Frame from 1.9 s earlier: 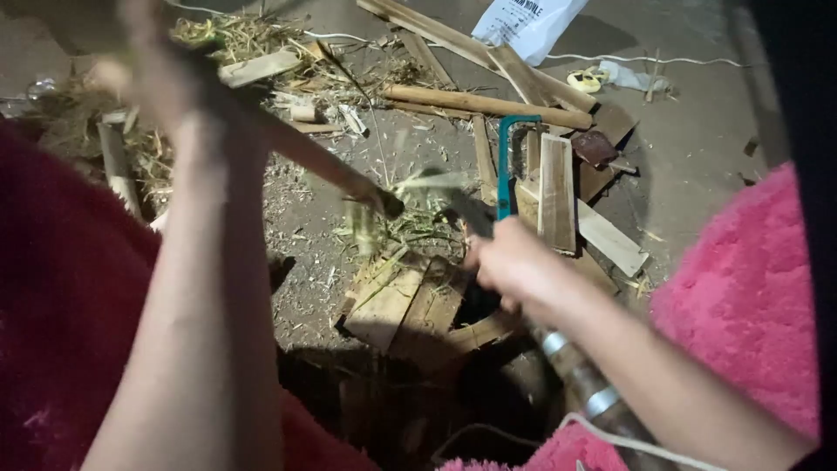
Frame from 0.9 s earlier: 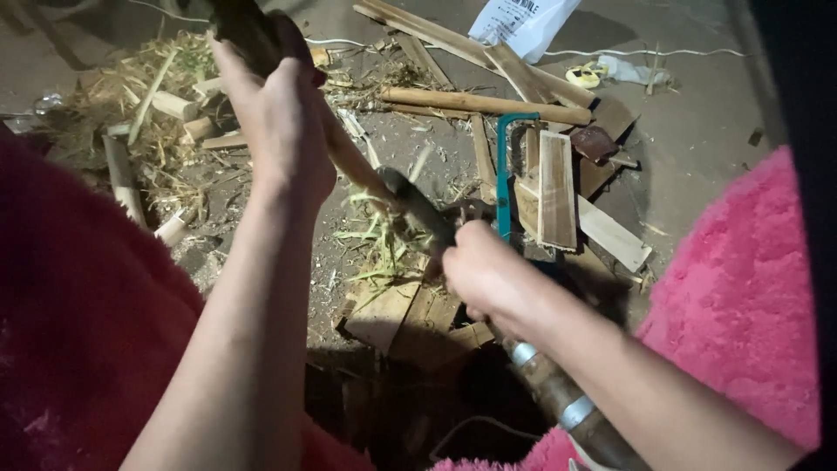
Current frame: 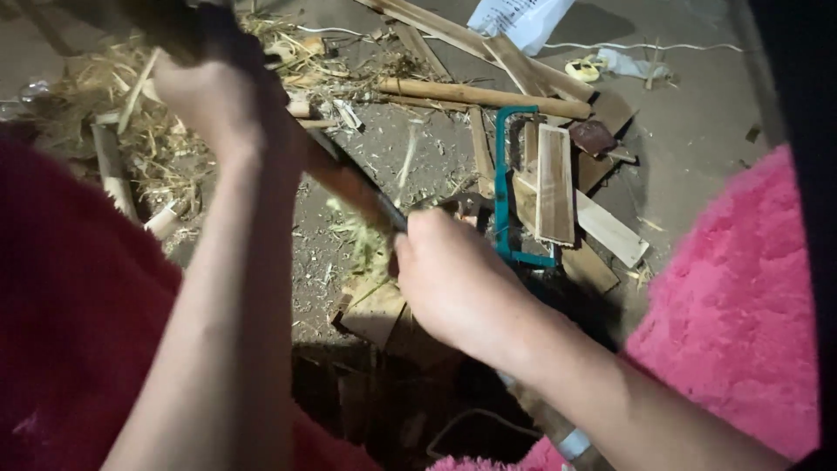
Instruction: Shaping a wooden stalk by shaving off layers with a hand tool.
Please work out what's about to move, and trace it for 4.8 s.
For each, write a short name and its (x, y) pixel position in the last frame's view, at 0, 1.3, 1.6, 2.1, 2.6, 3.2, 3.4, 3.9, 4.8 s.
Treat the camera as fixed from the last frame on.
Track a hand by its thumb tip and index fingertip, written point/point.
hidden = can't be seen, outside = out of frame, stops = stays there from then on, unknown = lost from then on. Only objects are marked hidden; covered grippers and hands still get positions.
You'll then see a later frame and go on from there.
partly peeled wooden stick: (255, 98) (234, 89) (234, 108) (259, 135) (277, 129) (281, 114) (238, 105) (297, 94) (272, 98)
curved billhook knife with banded wooden handle: (464, 314) (517, 324) (547, 300) (555, 265) (545, 267) (541, 281) (549, 266) (506, 265) (538, 262)
left hand: (213, 4)/(230, 31) outside/(193, 5) (123, 35)/(141, 62) (181, 81)/(197, 102) (225, 87)/(240, 83) (276, 76)/(289, 80) (285, 89)/(248, 100) (350, 96)/(305, 99) (245, 46)/(238, 51)
right hand: (402, 247)/(406, 268) (472, 256)/(473, 267) (484, 224)/(476, 245) (524, 176)/(522, 179) (497, 168)/(478, 165) (513, 169)/(476, 193) (518, 168)/(504, 181) (452, 174)/(457, 192) (490, 166)/(479, 180)

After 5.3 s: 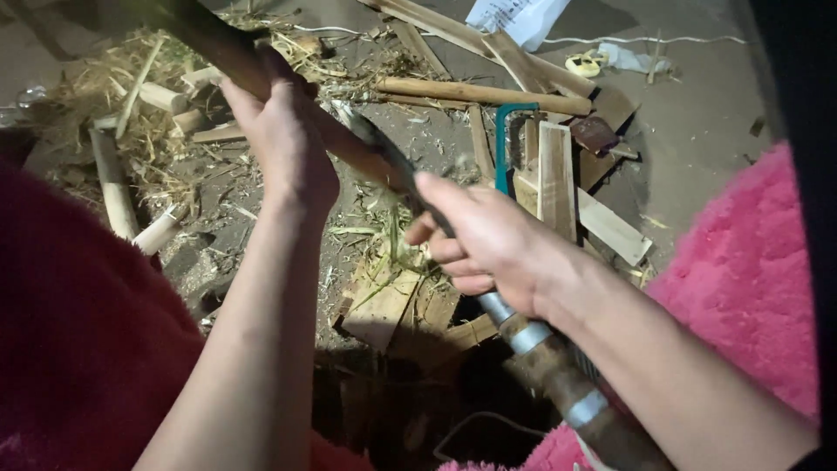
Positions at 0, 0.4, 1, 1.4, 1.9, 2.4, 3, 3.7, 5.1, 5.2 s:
partly peeled wooden stick: (288, 99) (288, 97) (307, 85) (289, 92) (272, 105) (261, 106) (252, 103) (251, 102) (197, 123) (196, 131)
curved billhook knife with banded wooden handle: (487, 290) (486, 296) (498, 281) (494, 287) (489, 320) (480, 308) (481, 318) (480, 321) (553, 272) (513, 301)
left hand: (272, 56)/(264, 44) (285, 82)/(251, 33) (318, 52)/(258, 55) (306, 63)/(274, 75) (285, 69)/(232, 70) (269, 72)/(246, 79) (261, 75)/(225, 74) (248, 69)/(230, 60) (126, 82)/(169, 68) (143, 82)/(173, 104)
right hand: (424, 188)/(411, 242) (421, 191)/(423, 246) (435, 153)/(429, 220) (429, 172)/(426, 237) (429, 220)/(423, 276) (408, 194)/(408, 255) (413, 214)/(415, 272) (400, 209)/(407, 276) (493, 130)/(481, 198) (433, 139)/(415, 221)

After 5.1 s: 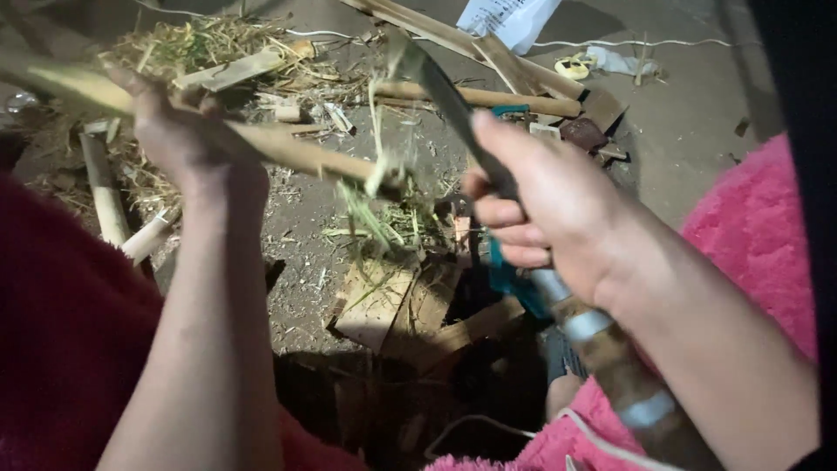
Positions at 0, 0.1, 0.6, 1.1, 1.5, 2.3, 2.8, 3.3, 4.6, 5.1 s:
partly peeled wooden stick: (183, 120) (181, 129) (178, 138) (174, 137) (136, 140) (233, 148) (235, 121) (196, 129) (200, 129) (207, 135)
curved billhook knife with banded wooden handle: (543, 268) (504, 297) (481, 347) (469, 350) (496, 336) (508, 282) (475, 328) (496, 328) (489, 325) (479, 332)
left hand: (107, 79)/(154, 65) (125, 78)/(158, 102) (121, 72)/(127, 109) (138, 79)/(115, 124) (41, 99)/(89, 123) (281, 122)/(240, 158) (252, 91)/(225, 104) (212, 99)/(206, 128) (229, 101)/(195, 134) (235, 117)/(229, 132)
right hand: (482, 126)/(471, 194) (421, 135)/(405, 218) (403, 251)/(411, 302) (387, 253)/(398, 306) (423, 237)/(423, 292) (435, 166)/(421, 177) (384, 226)/(372, 207) (422, 237)/(409, 215) (403, 228)/(383, 226) (392, 230)/(375, 204)

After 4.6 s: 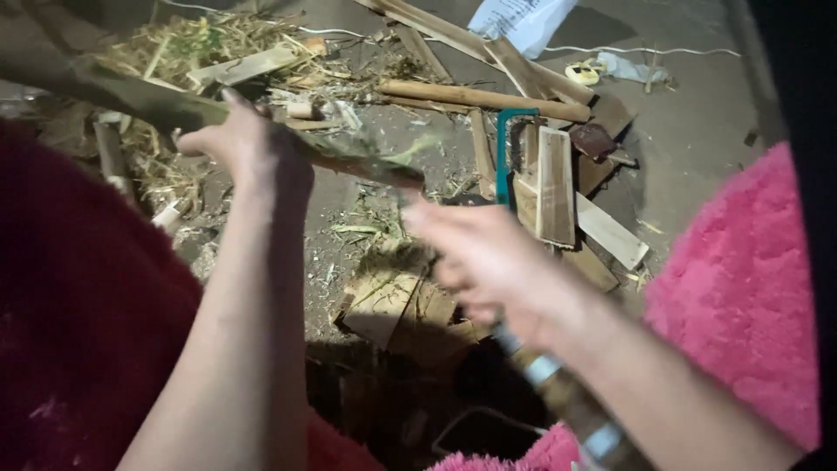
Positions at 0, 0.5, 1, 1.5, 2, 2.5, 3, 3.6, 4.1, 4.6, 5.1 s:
partly peeled wooden stick: (209, 122) (217, 128) (204, 140) (211, 116) (206, 134) (214, 107) (194, 116) (172, 125) (223, 127) (215, 130) (205, 131)
curved billhook knife with banded wooden handle: (497, 321) (487, 327) (507, 324) (472, 340) (502, 324) (477, 342) (525, 329) (521, 322) (539, 281) (470, 339) (500, 337)
left hand: (238, 95)/(204, 126) (245, 109)/(239, 125) (239, 114)/(237, 129) (252, 105)/(254, 117) (238, 103)/(234, 119) (240, 91)/(242, 92) (228, 109)/(207, 107) (204, 88)/(207, 109) (250, 107)/(253, 108) (235, 120)/(240, 126) (218, 119)/(218, 127)
right hand: (413, 222)/(393, 221) (403, 223)/(385, 199) (432, 226)/(421, 231) (375, 245)/(365, 217) (426, 231)/(412, 237) (379, 241)/(366, 207) (456, 238)/(449, 223) (447, 218)/(451, 212) (473, 164)/(450, 159) (373, 239)/(363, 211) (417, 240)/(399, 220)

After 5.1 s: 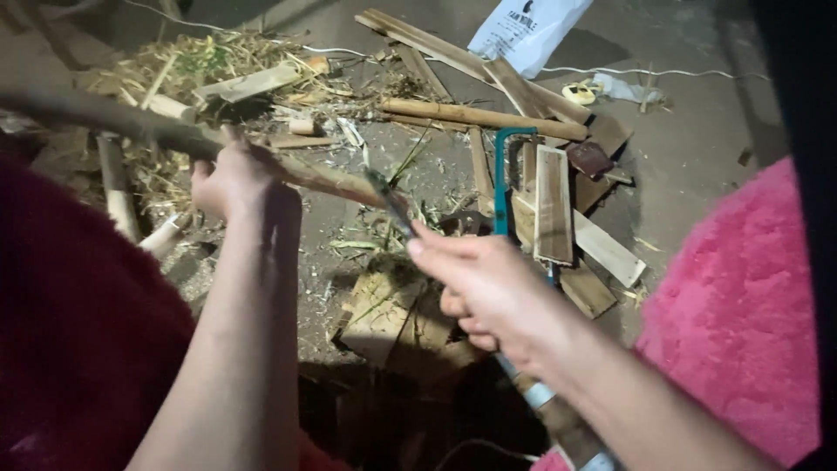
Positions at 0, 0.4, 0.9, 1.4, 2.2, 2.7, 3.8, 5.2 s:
partly peeled wooden stick: (209, 144) (212, 138) (184, 141) (201, 136) (185, 159) (191, 160) (196, 177) (260, 201)
curved billhook knife with banded wooden handle: (497, 351) (507, 346) (519, 334) (481, 353) (497, 349) (485, 357) (511, 346) (525, 294)
left hand: (223, 133)/(222, 140) (227, 134)/(227, 133) (175, 129)/(194, 132) (203, 126)/(228, 116) (175, 132)/(195, 122) (180, 134)/(200, 133) (177, 138)/(211, 144) (252, 182)/(290, 184)
right hand: (416, 254)/(399, 234) (432, 257)/(426, 237) (446, 233)/(433, 224) (385, 249)/(358, 227) (419, 257)/(409, 228) (395, 259)/(377, 231) (431, 246)/(423, 221) (457, 205)/(451, 206)

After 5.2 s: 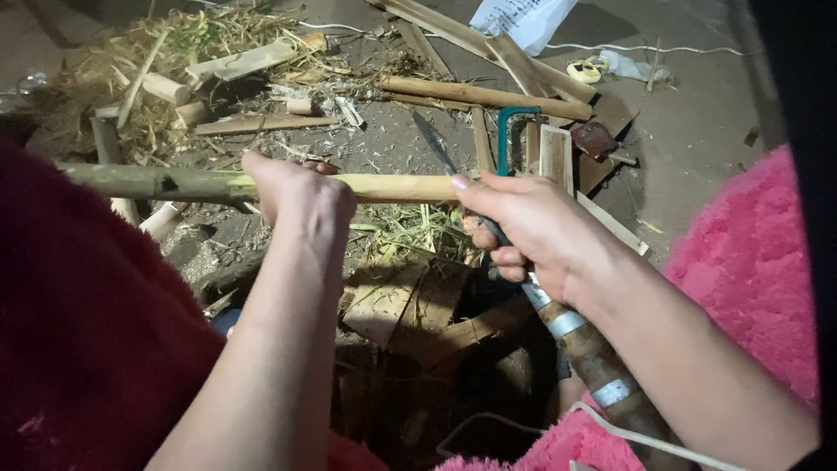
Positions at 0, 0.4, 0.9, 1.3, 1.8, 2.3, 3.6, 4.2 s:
partly peeled wooden stick: (255, 186) (258, 189) (263, 182) (246, 158) (232, 133) (221, 126) (242, 151) (365, 169)
curved billhook knife with banded wooden handle: (530, 281) (552, 279) (539, 281) (569, 260) (511, 301) (530, 290) (509, 313) (565, 278)
left hand: (246, 166)/(286, 168) (239, 168)/(280, 176) (247, 152)/(278, 167) (221, 123)/(238, 146) (193, 77)/(229, 86) (171, 82)/(216, 112) (190, 142)/(222, 125) (361, 130)/(392, 140)
right hand: (460, 188)/(452, 190) (484, 172)/(497, 187) (466, 155)/(466, 183) (523, 129)/(512, 159) (454, 197)/(441, 215) (475, 160)/(465, 194) (454, 185)/(396, 182) (516, 172)/(497, 174)

